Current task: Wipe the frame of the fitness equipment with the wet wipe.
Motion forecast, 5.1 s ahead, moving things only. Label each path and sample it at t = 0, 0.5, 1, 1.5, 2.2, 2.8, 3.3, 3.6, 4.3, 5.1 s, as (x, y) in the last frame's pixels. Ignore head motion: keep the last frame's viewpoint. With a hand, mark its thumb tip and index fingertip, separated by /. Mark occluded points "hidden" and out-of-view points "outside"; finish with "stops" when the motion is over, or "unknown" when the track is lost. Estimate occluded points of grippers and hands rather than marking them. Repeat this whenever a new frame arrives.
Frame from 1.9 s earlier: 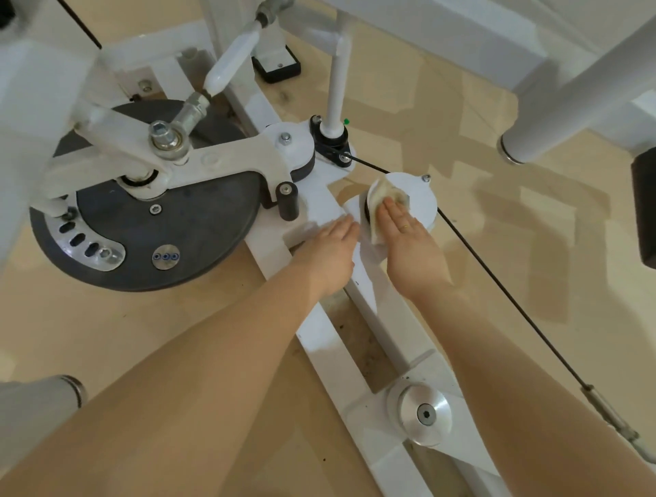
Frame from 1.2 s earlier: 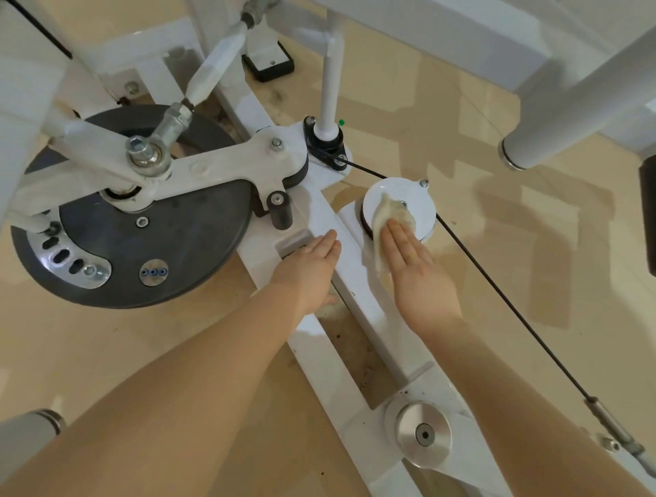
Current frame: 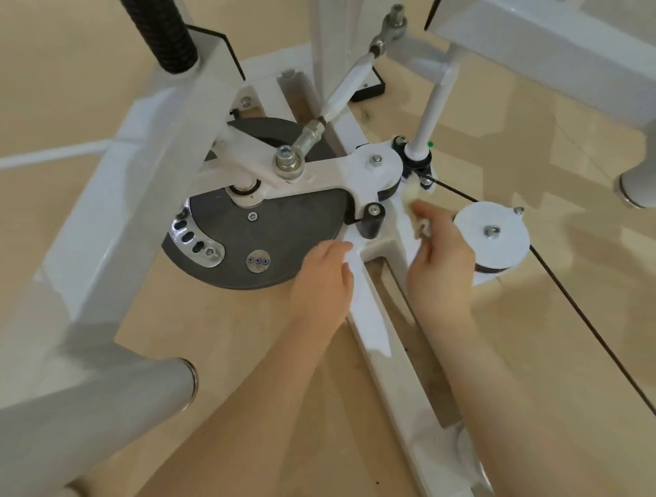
soiled beige wet wipe: (414, 205) (310, 198) (303, 200) (315, 201) (310, 200) (321, 202) (325, 285) (444, 329) hidden hidden
left hand: (341, 260)/(348, 237) (295, 272)/(229, 234) (291, 275)/(225, 236) (279, 288)/(193, 266) (285, 273)/(193, 264) (285, 273)/(193, 266) (307, 312)/(229, 289) (347, 323)/(258, 274) unknown
right hand: (431, 244)/(417, 205) (300, 224)/(304, 194) (301, 226)/(297, 193) (307, 233)/(309, 205) (304, 222)/(305, 194) (320, 235)/(315, 198) (339, 295)/(324, 282) (457, 305)/(503, 372) unknown

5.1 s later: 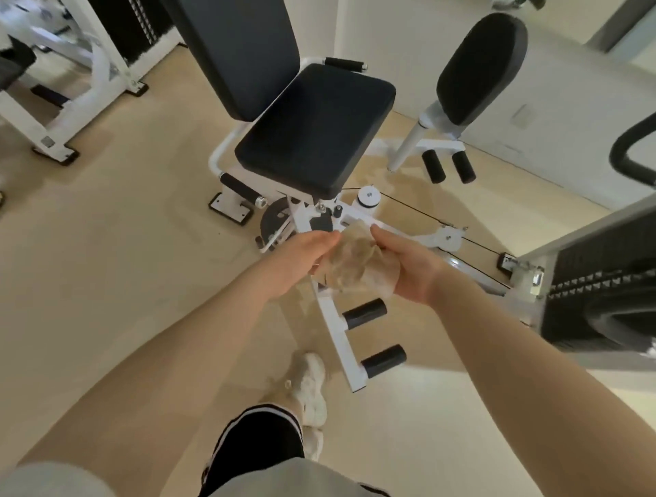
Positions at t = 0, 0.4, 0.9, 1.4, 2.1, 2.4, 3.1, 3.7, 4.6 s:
soiled beige wet wipe: (359, 262) (257, 285) (128, 204) (167, 166) (264, 212) (268, 216) (271, 222) (267, 230) (262, 229)
left hand: (348, 231)/(347, 255) (228, 270)/(238, 265) (107, 186)/(95, 174) (158, 170)/(170, 154) (235, 218)/(248, 214) (242, 216)/(255, 209) (252, 219)/(268, 212) stops
right hand: (367, 229)/(343, 243) (286, 278)/(286, 274) (169, 207)/(164, 205) (174, 170)/(160, 171) (261, 220)/(264, 215) (266, 223)/(274, 213) (267, 226)/(276, 216) (254, 239)/(259, 235) (258, 235)/(265, 223)

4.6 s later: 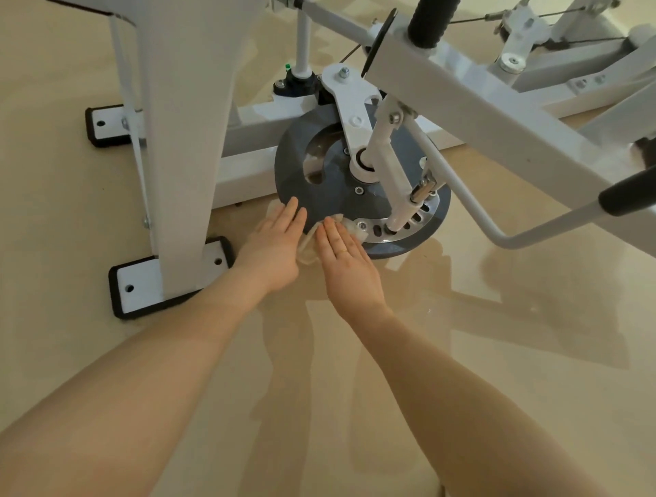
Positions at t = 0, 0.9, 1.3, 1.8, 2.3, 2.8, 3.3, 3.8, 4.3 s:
soiled beige wet wipe: (330, 234) (409, 244) (404, 253) (412, 251) (331, 223) (298, 183) (307, 126) (284, 144) (307, 118)
left hand: (286, 252)/(302, 198) (327, 275)/(343, 225) (343, 268)/(349, 230) (333, 271)/(351, 226) (302, 247)/(313, 201) (270, 228)/(267, 187) (283, 213)/(291, 180) (282, 213)/(290, 177) (277, 216)/(290, 179)
right hand: (334, 252)/(323, 214) (426, 257)/(420, 225) (420, 264)/(409, 230) (433, 261)/(418, 228) (356, 238)/(334, 205) (286, 201)/(277, 172) (322, 149)/(311, 106) (296, 151)/(278, 128) (326, 136)/(313, 104)

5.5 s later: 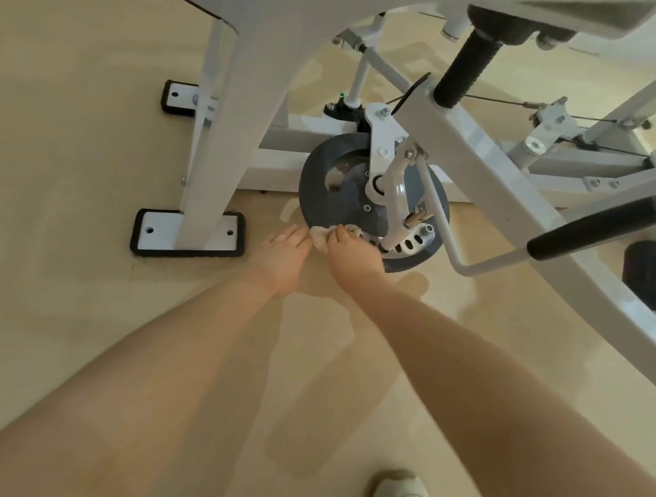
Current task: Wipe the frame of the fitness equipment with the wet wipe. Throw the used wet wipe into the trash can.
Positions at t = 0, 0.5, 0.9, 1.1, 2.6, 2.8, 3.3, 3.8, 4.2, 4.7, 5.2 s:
soiled beige wet wipe: (326, 237) (344, 244) hidden hidden hidden hidden hidden hidden hidden hidden hidden
left hand: (292, 260)/(315, 224) (264, 197)/(307, 203) unknown
right hand: (342, 245)/(336, 223) (371, 222)/(344, 247) unknown

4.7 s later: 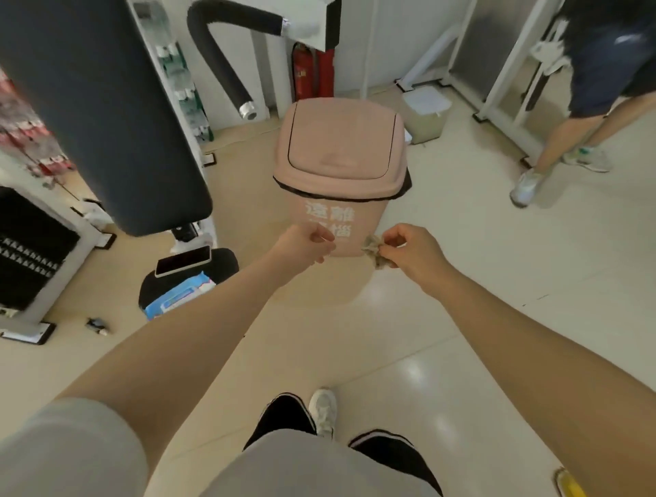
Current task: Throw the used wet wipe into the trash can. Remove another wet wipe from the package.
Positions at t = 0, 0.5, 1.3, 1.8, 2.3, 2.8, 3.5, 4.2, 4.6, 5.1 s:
soiled beige wet wipe: (376, 252) (387, 147) (362, 159) hidden hidden hidden hidden hidden hidden hidden
pink trash can swing lid: (341, 140) (341, 140) (340, 140) (340, 156) stops
blue and white wet wipe package: (179, 295) (179, 295) (179, 295) (179, 295) (179, 295) (183, 300) (196, 307) stops
left hand: (332, 244)/(331, 240) (359, 146)/(361, 147) (347, 154)/(350, 136) (331, 154)/(325, 138) (234, 236)/(220, 223) (166, 303)/(151, 287) (174, 306)/(147, 297) (175, 310)/(169, 304) stops
right hand: (377, 248)/(378, 244) (393, 148)/(391, 143) (369, 160)/(361, 161) (360, 143)/(353, 146) (270, 202)/(260, 205) (175, 282)/(184, 284) (168, 291)/(180, 291) (174, 302)/(174, 300) stops

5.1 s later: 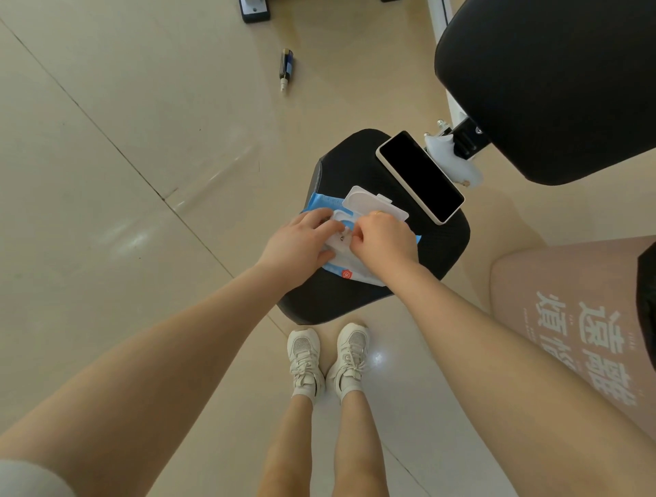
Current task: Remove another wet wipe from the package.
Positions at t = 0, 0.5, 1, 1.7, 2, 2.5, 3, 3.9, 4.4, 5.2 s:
clean white wet wipe: hidden (365, 242) (363, 243) (366, 244) (365, 239) (376, 232) (391, 237) (428, 275) (449, 257) (389, 267)
left hand: (338, 244)/(347, 215) (338, 243)/(350, 215) (333, 254)/(368, 222) (360, 240)/(356, 225) (348, 225)/(348, 227) (339, 229)/(336, 230) (321, 285)/(341, 259) (360, 268)/(388, 229) (348, 237)/(343, 220) (342, 277)/(343, 252)
right hand: (352, 224)/(358, 225) (376, 239)/(375, 236) (369, 230)/(374, 230) (382, 229)/(380, 236) (379, 222)/(379, 229) (401, 223)/(396, 228) (434, 217)/(425, 222) (440, 223)/(429, 249) (442, 244)/(441, 236) (394, 238)/(376, 219)

